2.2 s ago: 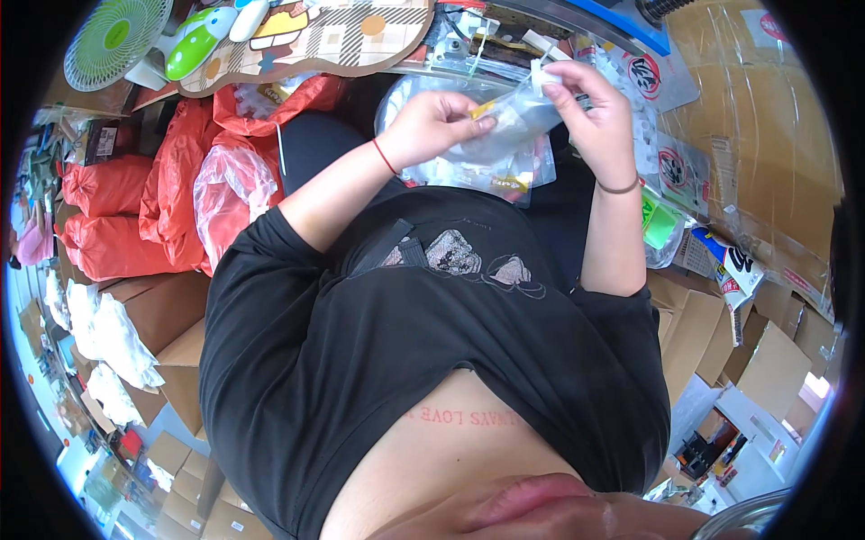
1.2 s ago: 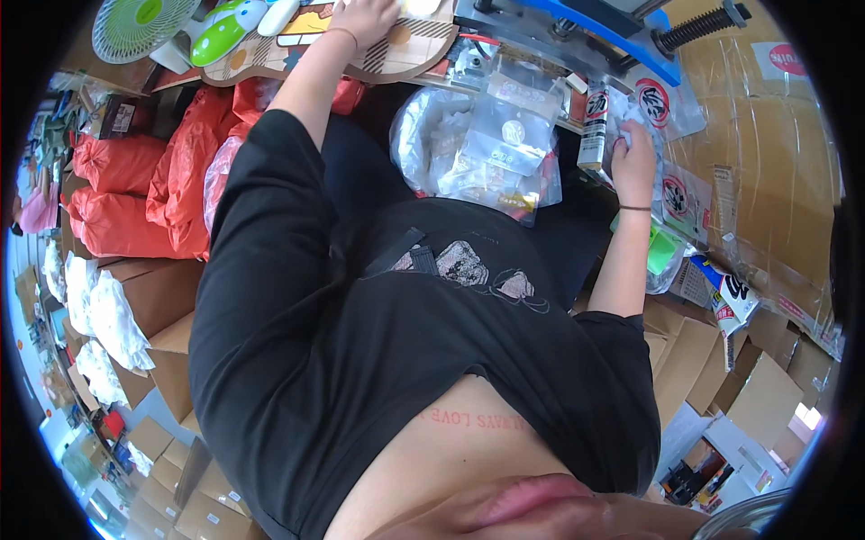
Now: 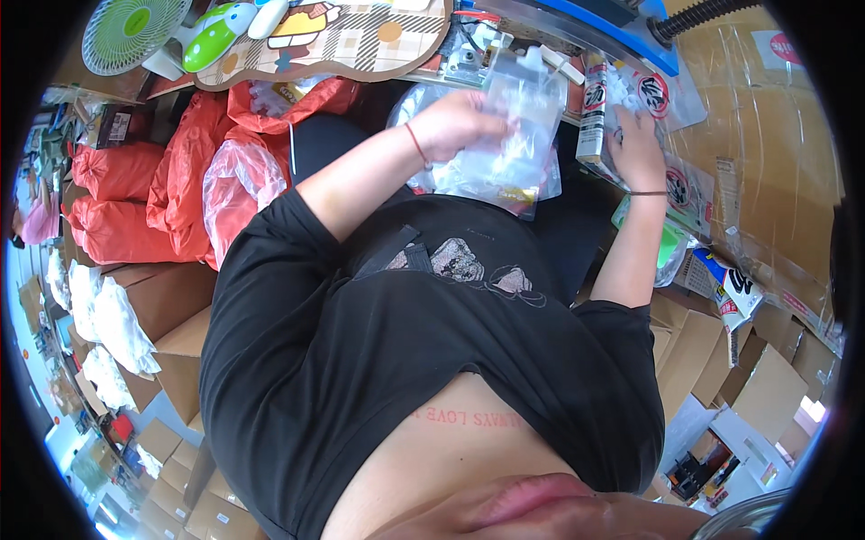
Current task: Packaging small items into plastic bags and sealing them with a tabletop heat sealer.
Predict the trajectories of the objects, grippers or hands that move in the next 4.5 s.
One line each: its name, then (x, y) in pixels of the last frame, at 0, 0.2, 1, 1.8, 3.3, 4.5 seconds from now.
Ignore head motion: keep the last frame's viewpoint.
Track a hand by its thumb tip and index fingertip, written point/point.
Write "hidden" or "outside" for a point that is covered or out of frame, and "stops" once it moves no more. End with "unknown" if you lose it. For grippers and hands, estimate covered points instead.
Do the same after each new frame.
clear plastic pouch: hidden hidden outside (499, 111) (510, 112) hidden
clear plastic pouch: hidden hidden hidden (368, 21) (448, 70) (510, 113)
left hand: (515, 127)/(522, 125) (504, 100)/(508, 97) outside (464, 115)/(450, 122) (427, 89)/(428, 84) (414, 44)/(391, 19)
right hand: (617, 122)/(626, 109) (610, 125)/(618, 115) (614, 137)/(613, 112) (552, 102)/(550, 97) (554, 135)/(559, 134) (595, 143)/(595, 130)

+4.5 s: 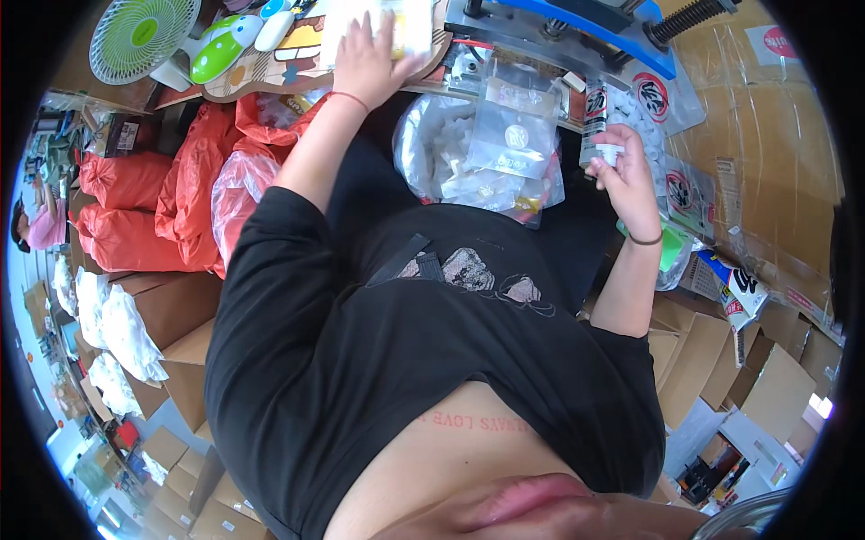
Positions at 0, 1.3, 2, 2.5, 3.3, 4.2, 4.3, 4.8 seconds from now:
clear plastic pouch: (372, 30) (539, 153) (525, 116) (515, 128) hidden hidden hidden hidden
clear plastic pouch: hidden hidden hidden (388, 48) (547, 171) (511, 130) stops
clear plastic pouch: hidden hidden hidden hidden hidden (381, 14) (378, 15) (493, 111)
white plastic spout: (607, 154) (570, 124) (531, 59) hidden hidden hidden hidden hidden
white plastic spout: hidden hidden hidden (644, 134) (583, 125) hidden hidden hidden
white plastic spout: hidden hidden hidden hidden hidden hidden (616, 173) (549, 129)
left hand: (422, 56)/(399, 31) (515, 169)/(511, 172) (516, 115)/(522, 108) (411, 86)/(408, 50) (528, 162)/(529, 171) (490, 77)/(483, 72) (416, 32)/(386, 13) (463, 110)/(454, 116)
right hand: (600, 152)/(600, 140) (563, 116)/(564, 111) (613, 134)/(615, 114) (638, 132)/(643, 125) (582, 116)/(578, 115) (609, 176)/(608, 163) (616, 176)/(614, 166) (552, 135)/(550, 130)

